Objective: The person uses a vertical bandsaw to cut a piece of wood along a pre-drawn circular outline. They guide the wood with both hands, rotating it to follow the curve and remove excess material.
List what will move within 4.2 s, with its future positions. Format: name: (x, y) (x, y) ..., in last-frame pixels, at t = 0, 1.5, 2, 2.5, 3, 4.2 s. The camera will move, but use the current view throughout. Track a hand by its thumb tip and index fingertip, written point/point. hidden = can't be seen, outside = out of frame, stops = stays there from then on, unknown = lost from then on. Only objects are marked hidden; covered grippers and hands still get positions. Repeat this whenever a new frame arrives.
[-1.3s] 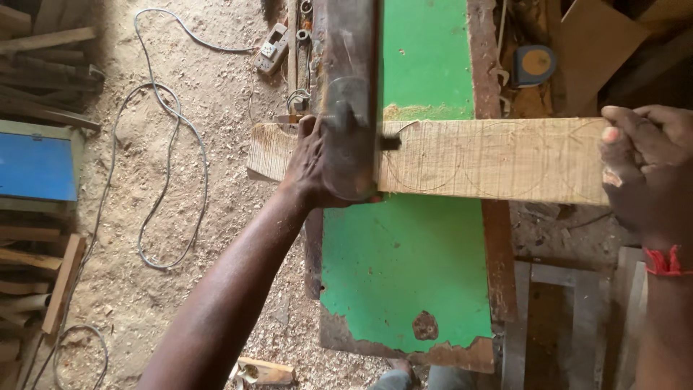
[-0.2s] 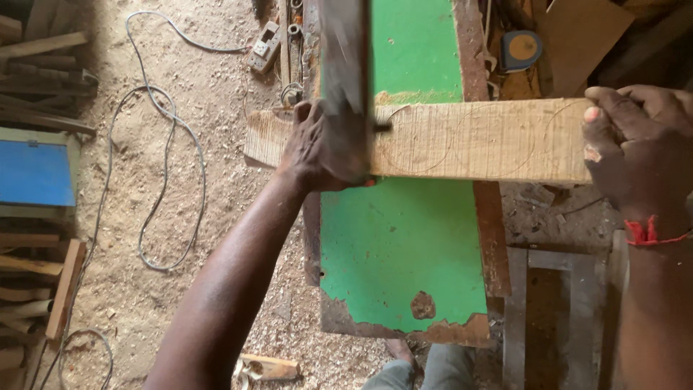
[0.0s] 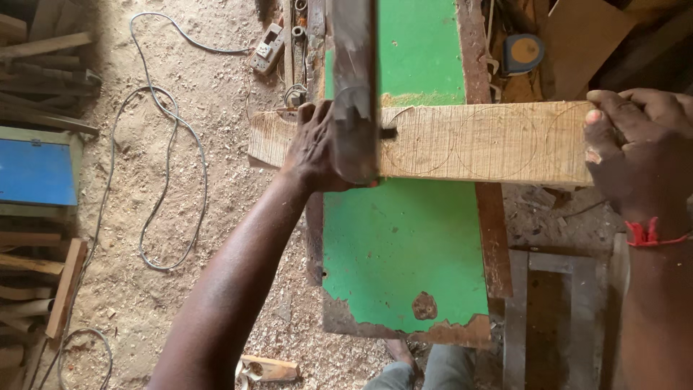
light wooden plank with drawn outlines: (459, 143) (464, 144) (432, 141) (426, 138) (416, 141) (412, 141)
left hand: (370, 192)/(369, 118) (372, 182)/(366, 108) (387, 185)/(364, 100) (372, 97)/(355, 87) (372, 94)/(355, 82) (381, 88)/(364, 87)
right hand: (587, 113)/(600, 102) (611, 140)/(610, 127) (463, 133)/(467, 94) (470, 131)/(474, 89) (470, 193)/(457, 129) (466, 195)/(462, 132)

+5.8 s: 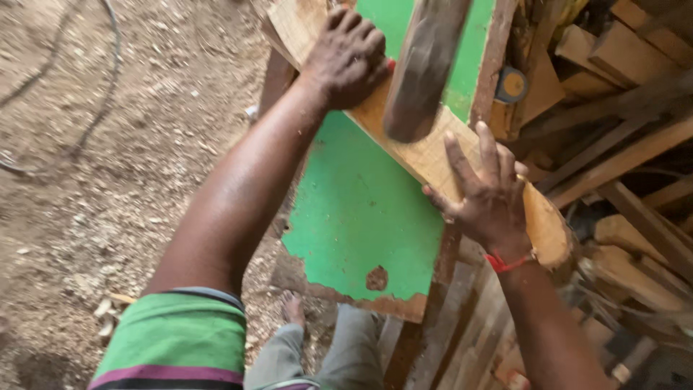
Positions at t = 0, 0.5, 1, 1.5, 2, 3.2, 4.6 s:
left hand: (392, 62)/(374, 48) (388, 61)/(378, 53) (385, 71)/(376, 47) (394, 79)/(380, 41) (392, 78)/(380, 44) (404, 65)/(389, 41) (352, 67)/(374, 19)

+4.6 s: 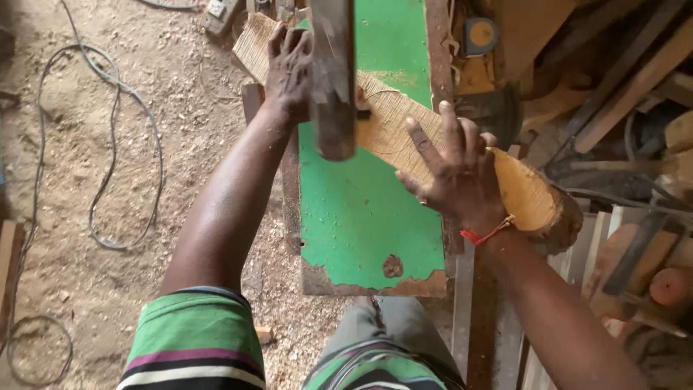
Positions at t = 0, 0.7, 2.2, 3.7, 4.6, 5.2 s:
left hand: (320, 80)/(321, 31) (326, 86)/(310, 25) (297, 55)/(313, 22) (321, 64)/(322, 24) (333, 74)/(328, 27) (339, 82)/(332, 28)

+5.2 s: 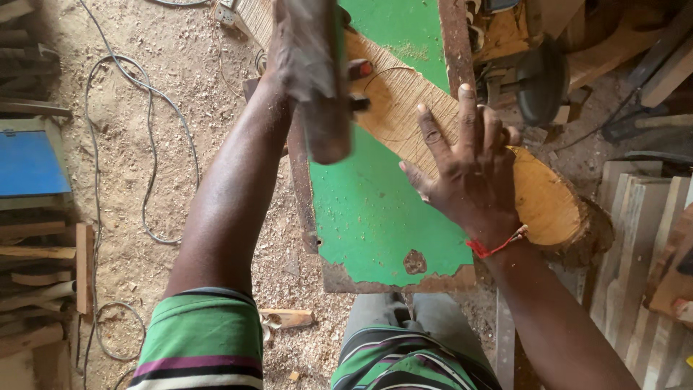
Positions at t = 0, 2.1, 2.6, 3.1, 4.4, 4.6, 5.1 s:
light wooden plank with drawn outlines: (401, 106) (410, 123) (403, 117) stops
right hand: (406, 163)/(423, 109) (509, 252)/(512, 231) (493, 248)/(534, 200) (488, 250)/(529, 202) (473, 255)/(518, 208) (463, 254)/(507, 205) (438, 214)/(452, 164)

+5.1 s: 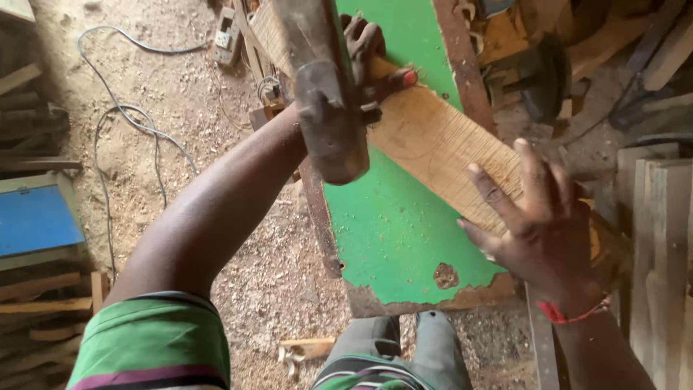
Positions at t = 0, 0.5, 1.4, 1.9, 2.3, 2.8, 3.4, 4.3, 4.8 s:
light wooden plank with drawn outlines: (412, 128) (418, 131) (415, 129) (412, 124) (411, 124) (415, 128) (418, 121) (423, 119) (424, 121)
left hand: (372, 65)/outside (363, 46)/outside (376, 74)/(363, 10) (376, 84)/(363, 22) (381, 87)/(369, 26) (395, 89)/(380, 27) (373, 99)/(339, 53) (387, 96)/(350, 49) (397, 100)/(363, 53)
right hand: (465, 222)/(474, 169) (474, 223)/(492, 167) (467, 225)/(489, 169) (467, 224)/(488, 170) (466, 227)/(487, 170) (466, 229)/(488, 178) (469, 227)/(486, 175) (467, 231)/(487, 180) (462, 233)/(486, 184)

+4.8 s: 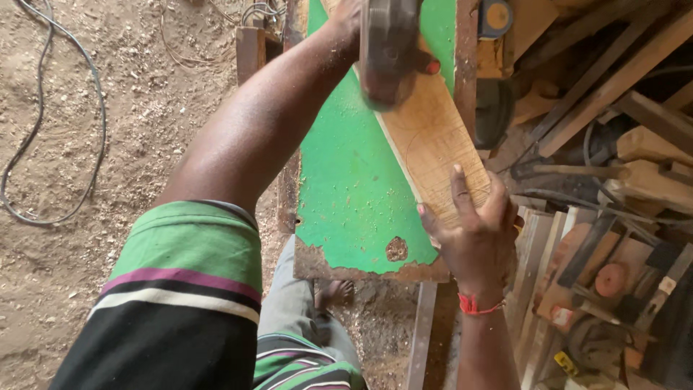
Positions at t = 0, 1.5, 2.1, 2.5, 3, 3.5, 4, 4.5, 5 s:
left hand: (385, 79)/(368, 21) (391, 86)/(379, 31) (406, 88)/(408, 29) (386, 93)/(387, 39) (377, 108)/(378, 58) (378, 118)/(377, 71) (379, 125)/(378, 79) (383, 129)/(382, 83) (392, 130)/(390, 85)

